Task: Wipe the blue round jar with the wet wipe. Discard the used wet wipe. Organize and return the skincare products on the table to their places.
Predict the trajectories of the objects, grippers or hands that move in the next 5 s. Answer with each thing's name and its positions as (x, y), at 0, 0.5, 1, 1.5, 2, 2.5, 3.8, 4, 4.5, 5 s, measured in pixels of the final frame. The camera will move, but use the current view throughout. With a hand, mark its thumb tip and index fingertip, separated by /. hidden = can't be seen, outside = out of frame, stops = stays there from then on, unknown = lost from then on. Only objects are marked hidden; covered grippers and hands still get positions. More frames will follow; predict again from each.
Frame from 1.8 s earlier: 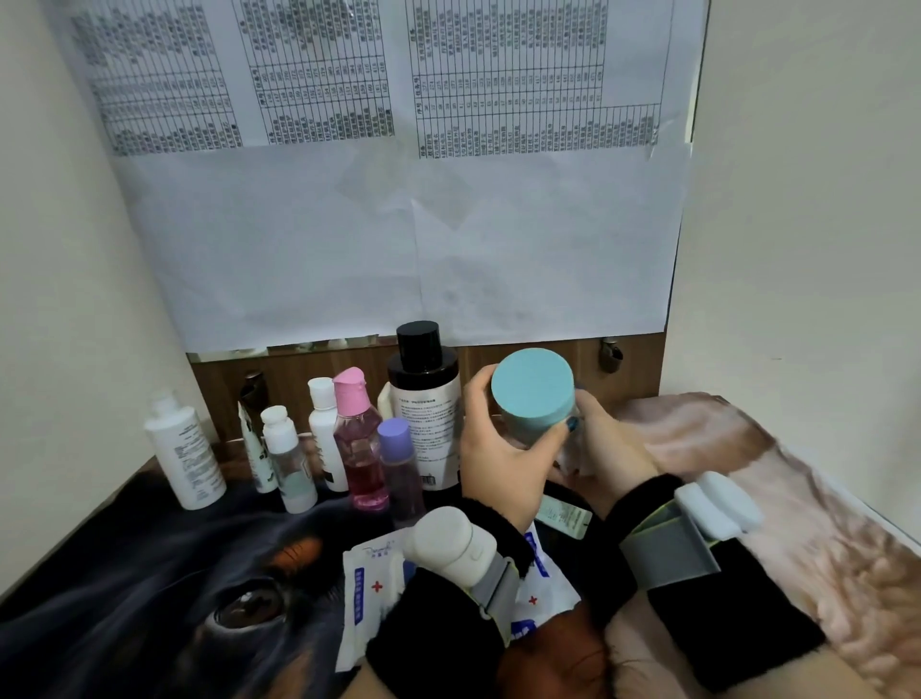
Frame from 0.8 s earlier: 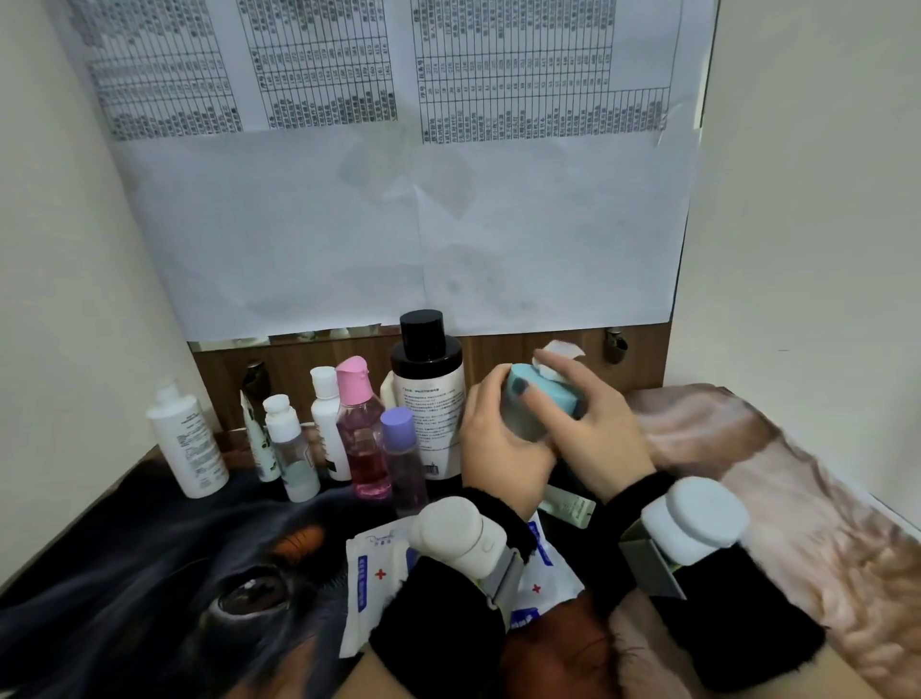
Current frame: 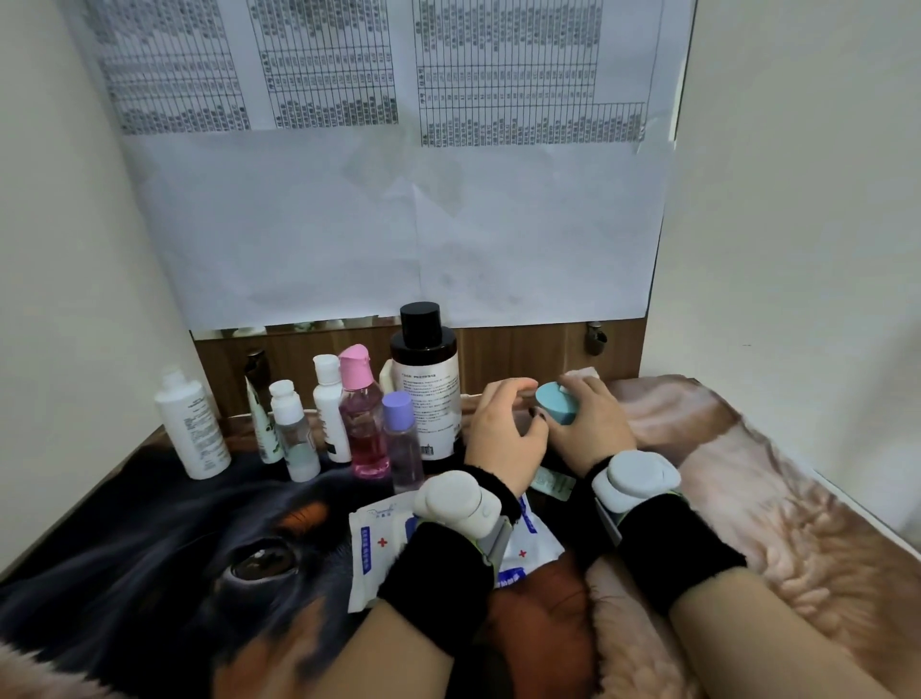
white wet wipe: (583, 376) (588, 451) outside outside outside outside hidden hidden hidden hidden
pale green tube: (550, 484) (550, 484) (550, 484) (550, 484) (550, 484) (550, 484) (550, 484) (550, 484) (540, 479) (530, 473)
left hand: (536, 419)/(539, 388) (596, 465)/(587, 394) outside outside outside outside (519, 465)/(533, 458) (533, 458)/(542, 454) (522, 456)/(534, 453) (505, 460)/(525, 440)
right hand: (537, 412)/(558, 380) (613, 419)/(584, 386) outside outside outside outside (554, 432)/(572, 395) (541, 424)/(569, 384) (546, 395)/(574, 363) (553, 402)/(574, 365)

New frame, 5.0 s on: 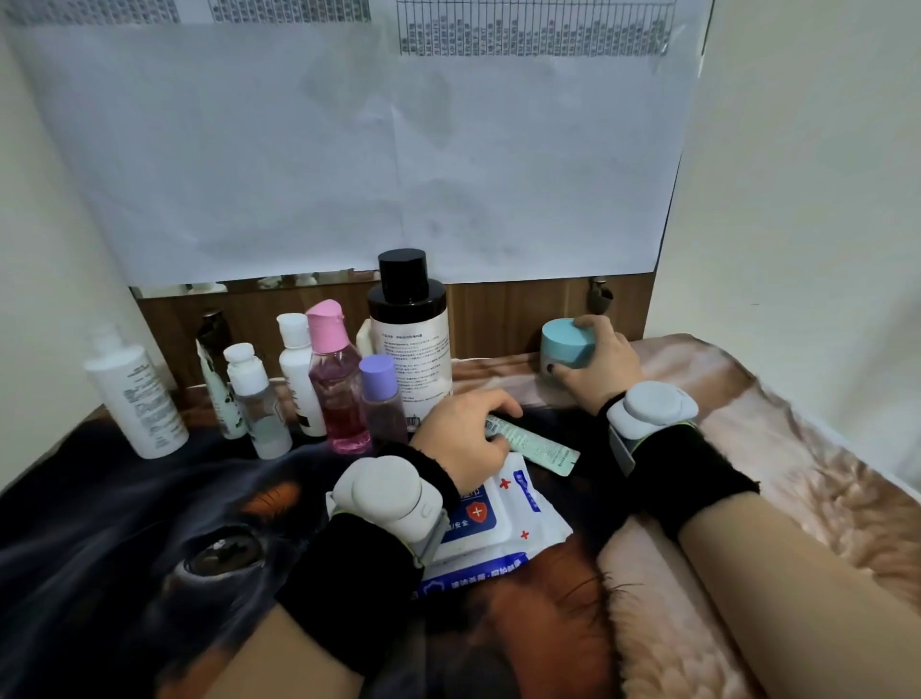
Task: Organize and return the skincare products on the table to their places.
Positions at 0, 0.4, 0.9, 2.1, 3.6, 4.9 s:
pale green tube: (530, 444) (528, 414) (509, 366) (525, 328) (525, 315) (525, 315)
large dark bottle with black cap: (410, 336) (410, 336) (410, 336) (410, 336) (484, 307) (479, 297)
left hand: (501, 431)/(524, 408) (499, 422)/(516, 389) (511, 398)/(500, 365) (512, 411)/(511, 409) (508, 409)/(498, 368) (496, 401)/(502, 362)
right hand: (552, 366)/(575, 325) (556, 311)/(573, 287) (501, 368)/(506, 360) (533, 298)/(542, 285) (479, 329)/(515, 245) (505, 364)/(516, 376)

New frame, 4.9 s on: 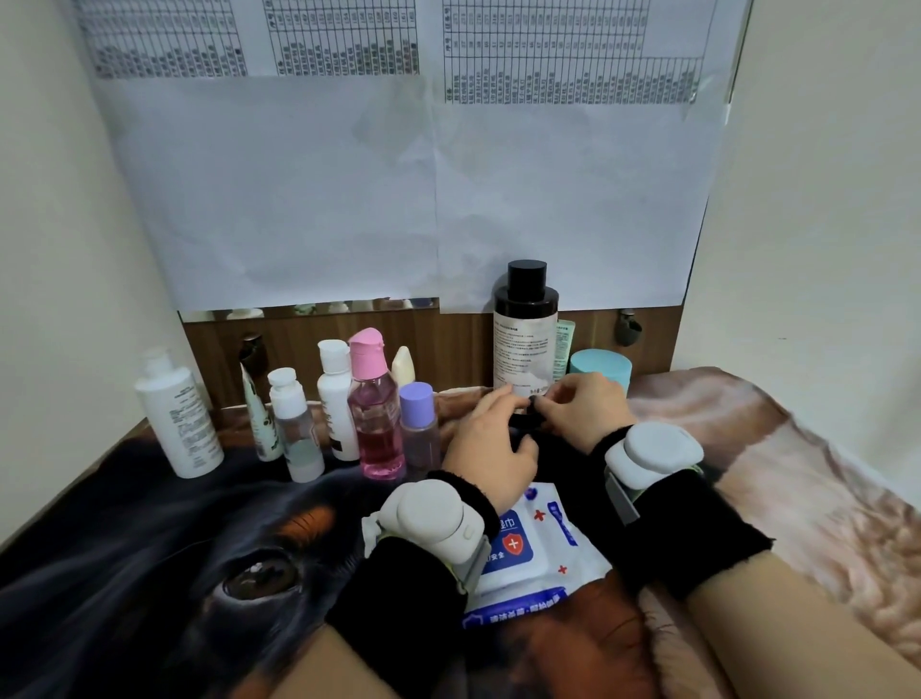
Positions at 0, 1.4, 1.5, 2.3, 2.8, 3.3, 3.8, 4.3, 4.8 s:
small bottle with purple cap: (420, 429) (574, 355) (576, 362) (568, 346) stops
cream bottle with gold cap: (403, 370) (403, 370) (403, 370) hidden hidden (447, 367) stops
pink bottle with pink cap: (376, 406) (376, 406) (376, 406) (376, 406) (376, 360) (379, 361) (377, 357) (372, 356) (403, 353)
left hand: (528, 430)/(534, 392) (495, 401)/(503, 386) (495, 403)/(503, 389) (409, 352)/(421, 313) (384, 361)/(377, 330) (389, 369)/(378, 330) (388, 369)/(378, 330) (376, 360)/(366, 323) (371, 362)/(366, 316)
right hand: (535, 393)/(546, 406) (562, 346)/(578, 325) (565, 357)/(578, 333) (497, 359)/(475, 318) (407, 375)/(390, 359) (445, 345)/(439, 323) (454, 322)/(451, 319) (423, 326)/(396, 302) (404, 343)/(400, 325)

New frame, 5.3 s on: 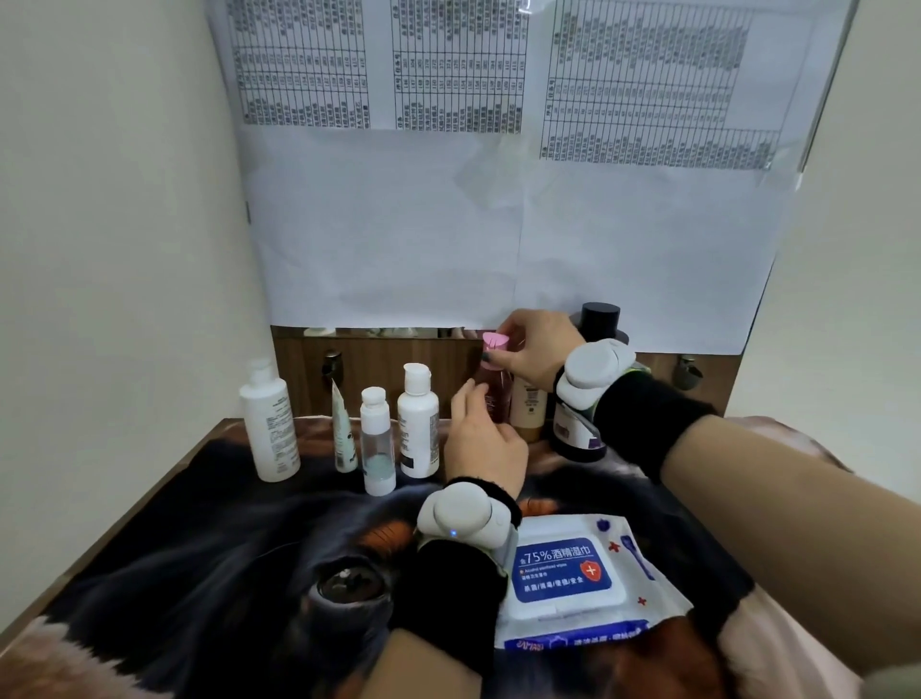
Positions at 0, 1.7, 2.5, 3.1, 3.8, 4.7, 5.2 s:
pink bottle with pink cap: (494, 378) (493, 343) stops
small white bottle with white cap: (417, 421) (420, 421) (455, 392) (450, 405) stops
small clear bottle with white cap: (377, 441) (377, 441) (377, 441) (377, 441) (424, 377) (425, 402) (425, 402)
left hand: (495, 421)/(486, 379) (516, 457)/(485, 430) (476, 421)/(450, 397) (470, 431)/(455, 419) (454, 403)/(437, 399) (449, 419)/(426, 405) unknown
right hand: (487, 354)/(500, 343) (424, 378)/(416, 362) (462, 362)/(451, 340) (361, 383)/(374, 374) (424, 346)/(411, 334) (384, 355)/(377, 347) (341, 387)/(342, 386)

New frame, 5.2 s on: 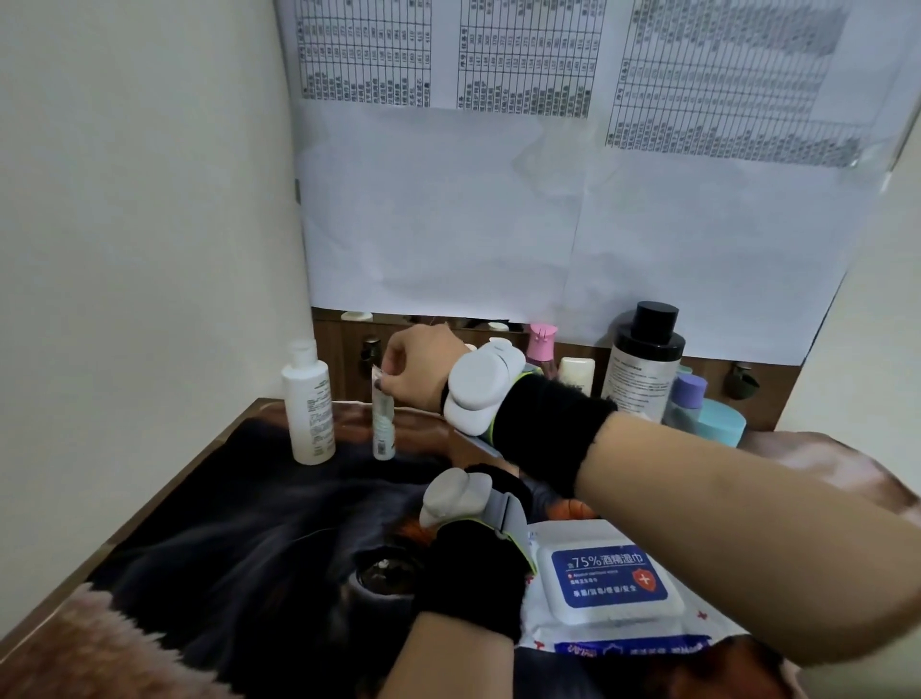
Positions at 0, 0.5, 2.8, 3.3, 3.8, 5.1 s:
white tube with green print: (383, 415) (423, 370) hidden (434, 393) stops
large white bottle with clear cap: (308, 405) (308, 405) (370, 396) (399, 381) (399, 379) (411, 385)
right hand: (384, 373)/(384, 373) (437, 331)/(425, 334) (367, 336)/(361, 327) (397, 328)/(394, 317) (397, 321)/(399, 309) (629, 512)/(606, 513)

